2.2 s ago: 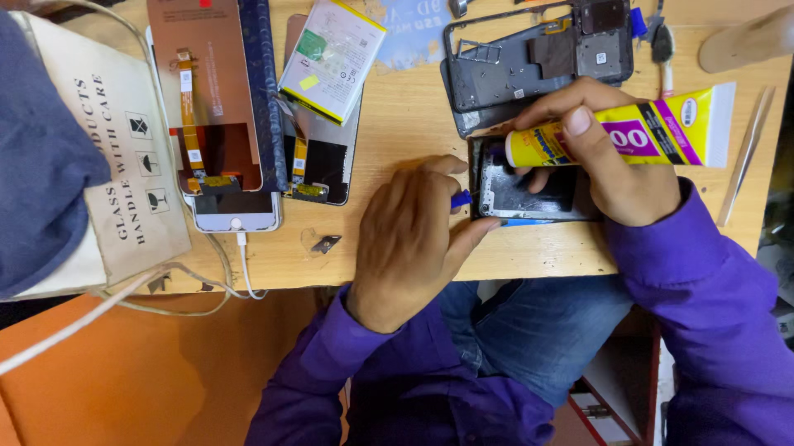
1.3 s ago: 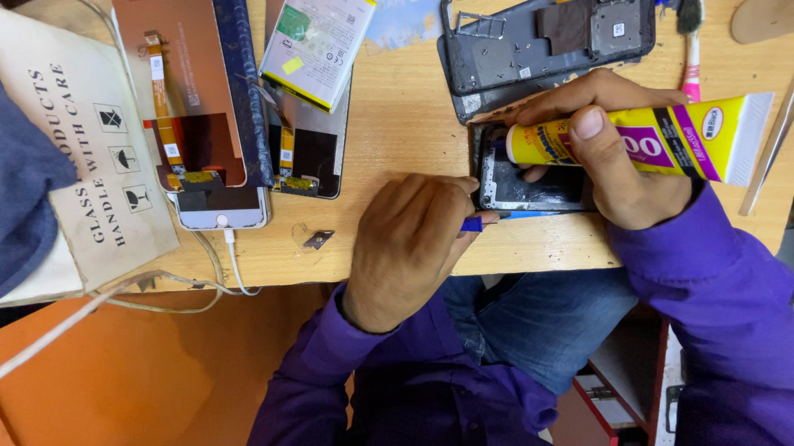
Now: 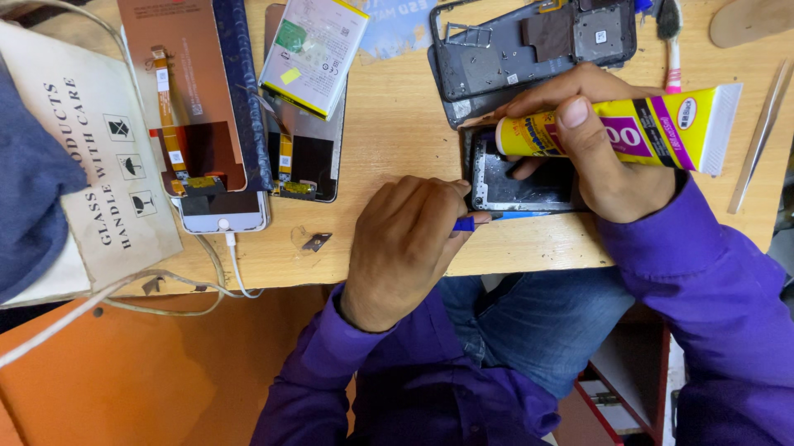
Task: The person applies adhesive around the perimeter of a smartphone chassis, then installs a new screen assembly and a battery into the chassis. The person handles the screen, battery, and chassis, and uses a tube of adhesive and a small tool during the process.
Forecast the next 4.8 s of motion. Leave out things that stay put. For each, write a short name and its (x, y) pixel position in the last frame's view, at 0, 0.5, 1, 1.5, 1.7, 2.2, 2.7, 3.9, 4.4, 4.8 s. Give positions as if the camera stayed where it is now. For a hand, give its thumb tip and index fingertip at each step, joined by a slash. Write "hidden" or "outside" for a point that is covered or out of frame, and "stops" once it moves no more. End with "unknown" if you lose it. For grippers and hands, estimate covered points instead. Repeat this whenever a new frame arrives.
yellow T7000 adhesive tube: (614, 131) (614, 130) (620, 125) (622, 122) (628, 126) (642, 132) (687, 149) (736, 166) (731, 164) (750, 162)
small blue pin cap: (463, 224) (469, 220) (491, 234) (493, 234) (493, 234) (484, 232) (482, 237) (478, 233) stops
left hand: (487, 222)/(462, 198) (481, 217)/(456, 207) (481, 217)/(469, 222) (479, 215)/(470, 223) (496, 231)/(478, 220) (487, 232)/(475, 220) stops
right hand: (577, 105)/(520, 110) (577, 97)/(523, 111) (589, 97)/(532, 104) (586, 88)/(535, 104) (591, 88)/(535, 99) (608, 75)/(540, 96) (671, 79)/(581, 97) (720, 93)/(620, 99) (713, 94)/(618, 112) (739, 105)/(641, 119)

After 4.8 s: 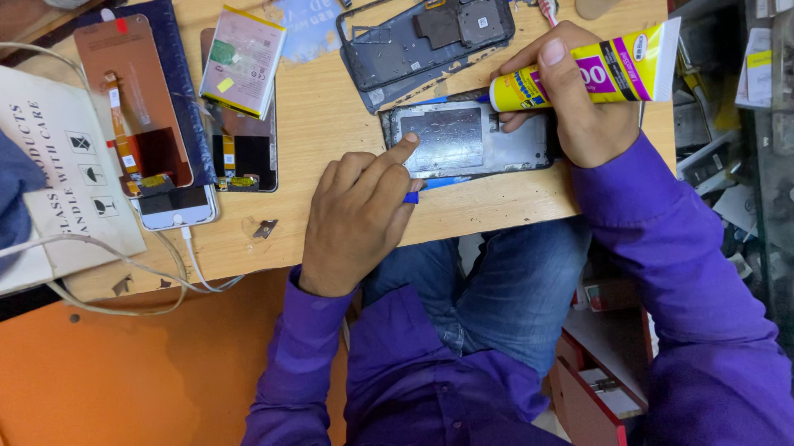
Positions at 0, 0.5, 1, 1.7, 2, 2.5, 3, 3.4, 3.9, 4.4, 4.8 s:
yellow T7000 adhesive tube: (583, 74) (614, 70) (648, 67) (677, 72) (689, 93) (648, 120) (628, 116) (627, 117) (623, 110) (625, 110) (608, 106)
small blue pin cap: (411, 197) (411, 198) (410, 197) (409, 195) (408, 186) (399, 161) (439, 111) (434, 104) (435, 91) (435, 131) (428, 208)
left hand: (418, 191)/(403, 185) (416, 191)/(403, 185) (416, 191)/(403, 181) (418, 186)/(410, 156) (421, 185)/(396, 169) (436, 201)/(392, 148) (449, 184)/(441, 103) (449, 188)/(437, 101) (448, 183)/(434, 88) (440, 183)/(438, 108) (438, 197)/(421, 184)
right hand: (546, 27)/(505, 65) (588, 29)/(539, 66) (630, 42)/(583, 62) (656, 45)/(603, 76) (732, 52)/(652, 96) (688, 91)/(611, 100) (665, 72)/(587, 87) (659, 70)/(582, 88) (649, 76)/(579, 93) (652, 75)/(579, 93) (608, 86)/(549, 85)

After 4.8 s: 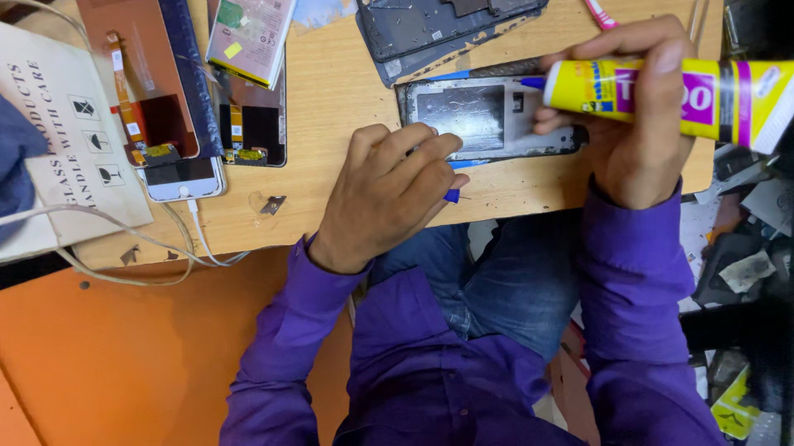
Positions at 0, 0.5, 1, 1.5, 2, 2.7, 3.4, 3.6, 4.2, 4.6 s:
yellow T7000 adhesive tube: (664, 94) (586, 81) (589, 81) (625, 96) (510, 148) (497, 152) (501, 149) (497, 151) (491, 156) (492, 162)
small blue pin cap: (452, 195) (456, 188) (459, 185) (399, 180) (383, 174) (381, 167) (383, 164) stops
left hand: (463, 183)/(447, 169) (450, 169)/(445, 167) (454, 170)/(447, 166) (432, 168)/(392, 174) (416, 179)/(371, 179) (407, 170)/(373, 171) (406, 164)/(373, 170) stops
right hand: (668, 72)/(598, 68) (569, 50)/(525, 60) (570, 50)/(529, 58) (621, 73)/(570, 66) (477, 115)/(456, 117) (463, 123)/(442, 125) (463, 120)/(444, 131) (459, 122)/(441, 133) (445, 126)/(431, 133) (446, 131)/(434, 143)

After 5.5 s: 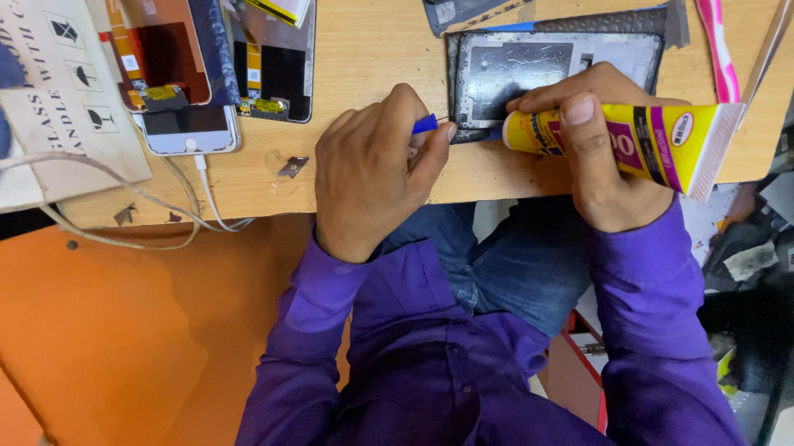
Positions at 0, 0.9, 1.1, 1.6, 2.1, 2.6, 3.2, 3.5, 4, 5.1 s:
yellow T7000 adhesive tube: (617, 140) (645, 143) (653, 144) (665, 144) (674, 148) (698, 149) (732, 160) (756, 168) (768, 166) (793, 168)
small blue pin cap: (424, 124) (424, 127) (424, 127) (421, 129) (419, 129) (418, 128) (412, 130) (415, 129) (411, 128) (405, 128)
right hand: (577, 90)/(536, 116) (616, 97)/(559, 117) (625, 103)/(564, 118) (639, 106)/(574, 121) (653, 99)/(585, 122) (681, 107)/(609, 121) (714, 112)/(639, 122) (746, 113)/(663, 124) (759, 114)/(676, 122) (784, 118)/(699, 131)

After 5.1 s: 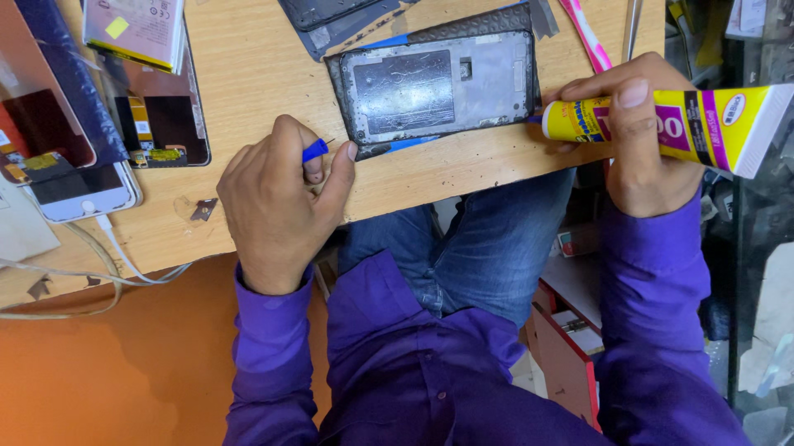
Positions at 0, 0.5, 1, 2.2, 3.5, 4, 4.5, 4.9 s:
yellow T7000 adhesive tube: (664, 125) (671, 121) (693, 88) (631, 82) (617, 123) (624, 153) (668, 143) (640, 237)
small blue pin cap: (314, 150) (314, 148) (361, 163) (421, 141) (422, 137) (424, 135) (430, 137) (394, 199)
left hand: (351, 146)/(312, 164) (350, 145)/(311, 162) (381, 161)/(349, 153) (411, 135)/(401, 122) (408, 135)/(401, 117) (411, 133)/(403, 116) (416, 131)/(411, 113) (434, 219)/(370, 182)
right hand: (639, 81)/(584, 103) (653, 87)/(595, 102) (716, 60)/(649, 40) (633, 49)/(591, 38) (614, 81)/(585, 79) (619, 114)/(586, 111) (721, 104)/(629, 124) (658, 250)/(630, 214)

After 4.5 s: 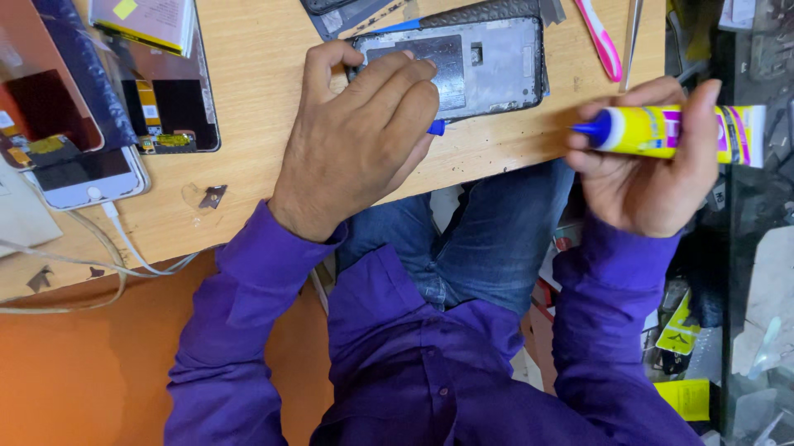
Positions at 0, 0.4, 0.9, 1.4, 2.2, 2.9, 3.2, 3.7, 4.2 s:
yellow T7000 adhesive tube: (676, 133) (644, 228) (640, 244) (681, 190) (472, 3) outside outside outside (674, 160)
small blue pin cap: (435, 128) (402, 192) (410, 308) (297, 204) (311, 91) (315, 92) (317, 93) (314, 95) (293, 122)
left hand: (421, 122)/(417, 103) (444, 211)/(377, 174) (434, 281)/(416, 294) (341, 178)/(299, 200) (364, 109)/(302, 84) (366, 112)/(305, 84) (368, 113)/(306, 86) (366, 113)/(305, 88) (317, 123)/(289, 121)
right hand: (732, 92)/(637, 113) (662, 242)/(634, 206) (636, 261)/(619, 230) (669, 198)/(652, 154) (410, 6)/(392, 22) outside outside outside (688, 190)/(647, 140)

